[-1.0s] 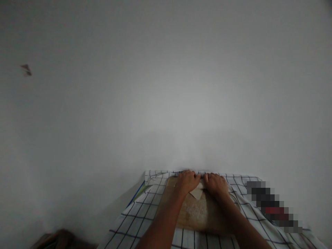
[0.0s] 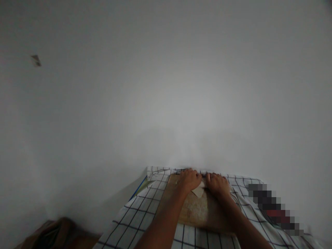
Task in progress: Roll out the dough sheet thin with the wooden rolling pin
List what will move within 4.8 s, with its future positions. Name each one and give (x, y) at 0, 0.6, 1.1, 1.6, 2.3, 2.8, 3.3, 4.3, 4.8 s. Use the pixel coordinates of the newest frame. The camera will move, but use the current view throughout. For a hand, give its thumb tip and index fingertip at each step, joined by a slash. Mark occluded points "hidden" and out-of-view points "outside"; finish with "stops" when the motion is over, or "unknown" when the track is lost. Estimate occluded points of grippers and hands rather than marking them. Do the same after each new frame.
wooden rolling pin: (204, 181) (206, 186) (204, 196) (218, 173) (218, 176) (198, 198) (203, 191) (203, 204) (205, 196)
pale dough sheet: (199, 189) (199, 189) (199, 189) (197, 186) (202, 198) stops
left hand: (199, 174)/(197, 176) (201, 184)/(201, 180) (203, 202)/(205, 191) (185, 183)/(185, 175) (190, 188)/(191, 184) (191, 187)/(195, 183) (195, 178)/(196, 176) unknown
right hand: (210, 178)/(209, 179) (211, 186)/(210, 185) (211, 200)/(212, 193) (227, 185)/(222, 186) (224, 187)/(222, 192) (207, 200)/(211, 203) (213, 182)/(210, 183) (215, 205)/(212, 199) (212, 186)/(210, 186)

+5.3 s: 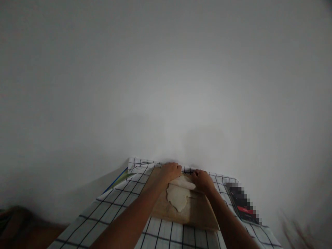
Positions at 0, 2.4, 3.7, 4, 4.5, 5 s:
wooden rolling pin: (186, 184) (187, 185) (187, 196) (187, 195) (187, 191) (188, 190)
left hand: (179, 168)/(177, 171) (181, 171)/(179, 173) (180, 186)/(181, 183) (180, 187)/(182, 184) (181, 182)/(182, 180) (181, 181)/(181, 181)

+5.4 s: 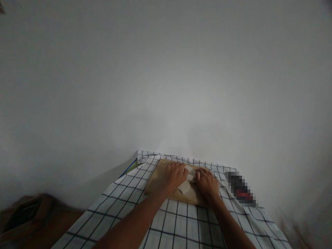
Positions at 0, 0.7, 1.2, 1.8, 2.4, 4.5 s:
wooden rolling pin: (191, 177) (191, 178) (190, 179) (189, 184) (190, 182) (192, 174)
left hand: (184, 169)/(185, 169) (184, 169)/(184, 169) (185, 171)/(185, 171) (185, 179)/(188, 174) (186, 178)/(188, 174) unknown
right hand: (199, 172)/(197, 174) (199, 173)/(198, 175) (198, 175)/(197, 177) (195, 186)/(196, 185) (196, 184)/(196, 184) (199, 165)/(199, 169)

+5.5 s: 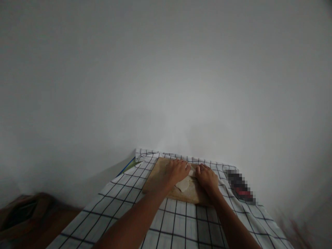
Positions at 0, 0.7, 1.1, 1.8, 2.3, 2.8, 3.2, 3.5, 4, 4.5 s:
left hand: (188, 165)/(187, 166) (189, 171)/(189, 170) (188, 177)/(191, 174) (189, 175)/(190, 173) stops

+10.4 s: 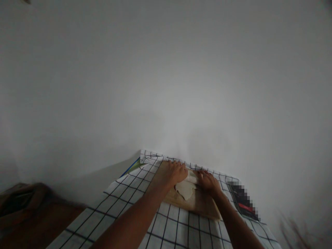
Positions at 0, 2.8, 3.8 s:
wooden rolling pin: (191, 179) (191, 198) (191, 180)
left hand: (185, 169)/(184, 169) (184, 186)/(187, 182) (185, 169)/(186, 167)

